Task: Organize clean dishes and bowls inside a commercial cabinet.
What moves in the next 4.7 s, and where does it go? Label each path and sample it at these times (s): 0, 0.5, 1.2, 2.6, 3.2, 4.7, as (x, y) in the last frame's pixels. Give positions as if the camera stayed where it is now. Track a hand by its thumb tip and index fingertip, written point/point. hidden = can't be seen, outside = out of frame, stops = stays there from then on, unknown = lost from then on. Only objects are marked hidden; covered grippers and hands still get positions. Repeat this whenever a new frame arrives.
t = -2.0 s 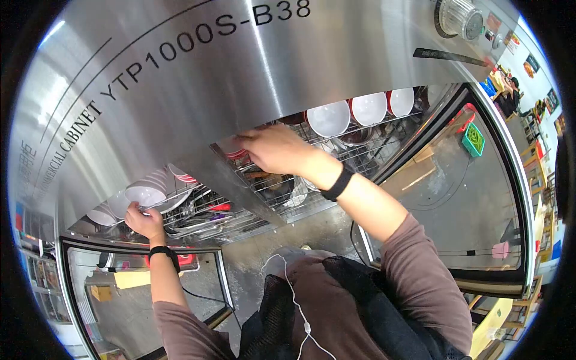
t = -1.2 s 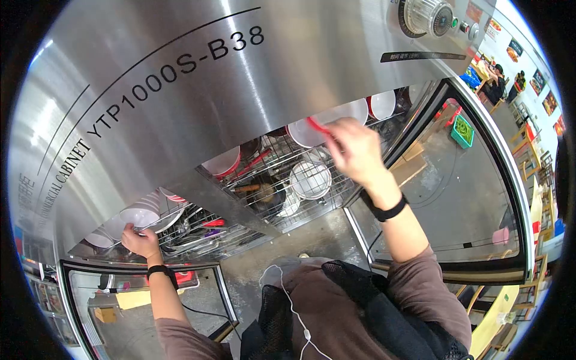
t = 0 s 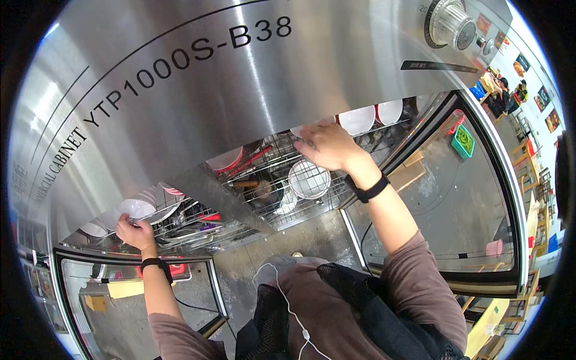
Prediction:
red bowl with white interior: (225, 159) (225, 159) (222, 158) (316, 133) hidden (319, 129)
right hand: (299, 143)/(306, 135) (300, 144)/(314, 139) (244, 166)/(244, 163) (298, 148)/(315, 143) (230, 130)/(230, 120) (353, 132)/(354, 127)

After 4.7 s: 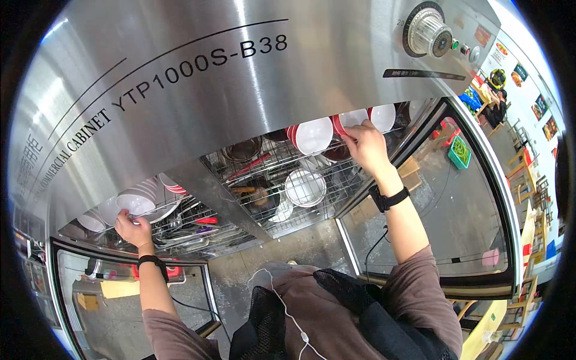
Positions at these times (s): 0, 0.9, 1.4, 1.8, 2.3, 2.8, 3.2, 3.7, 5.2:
red bowl with white interior: hidden hidden hidden hidden (272, 143) (391, 117) (384, 115) (377, 116) (382, 119)
right hand: (346, 138)/(347, 134) (335, 127)/(343, 123) (230, 140)/(230, 129) (216, 123)/(212, 112) (279, 172)/(276, 161) (384, 134)/(386, 130) (376, 125)/(378, 122) (369, 123)/(370, 121) (273, 151)/(267, 140)

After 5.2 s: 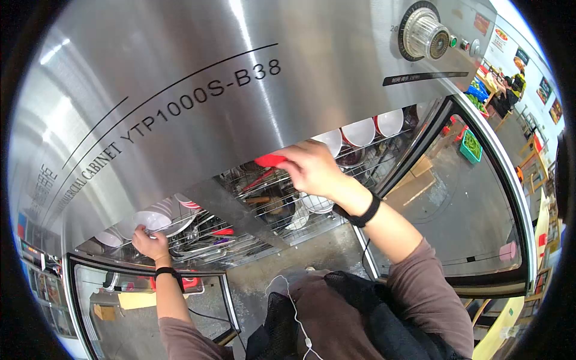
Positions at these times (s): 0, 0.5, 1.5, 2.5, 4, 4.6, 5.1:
red bowl with white interior: (273, 159) (360, 130) (358, 128) stops
red bowl with white interior: hidden hidden (194, 194) (203, 179) (320, 144) (324, 143) (325, 146)
right hand: (282, 165)/(276, 154) (358, 142)/(356, 132) (340, 142)/(350, 139) (207, 178)/(200, 165) (315, 161)/(321, 160) (312, 159)/(316, 156) (308, 167)/(313, 157)

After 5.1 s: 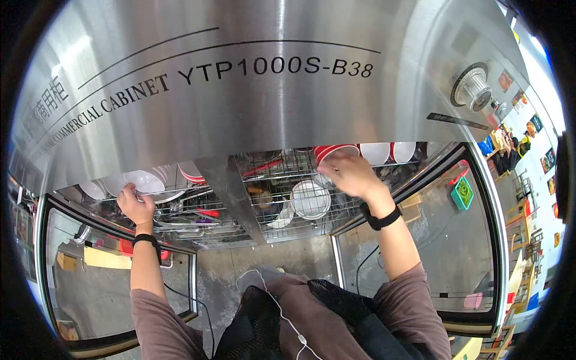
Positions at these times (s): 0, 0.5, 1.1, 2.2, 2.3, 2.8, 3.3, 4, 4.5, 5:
red bowl with white interior: hidden hidden hidden (382, 152) (381, 151) (375, 152) (369, 150) stops
right hand: (322, 172)/(327, 163) (293, 163)/(297, 158) (218, 124)/(224, 118) (377, 167)/(378, 159) (377, 164)/(377, 158) (363, 168)/(365, 166) (362, 168)/(362, 161) (240, 127)/(243, 118) (228, 120)/(231, 112) (291, 161)/(292, 149)

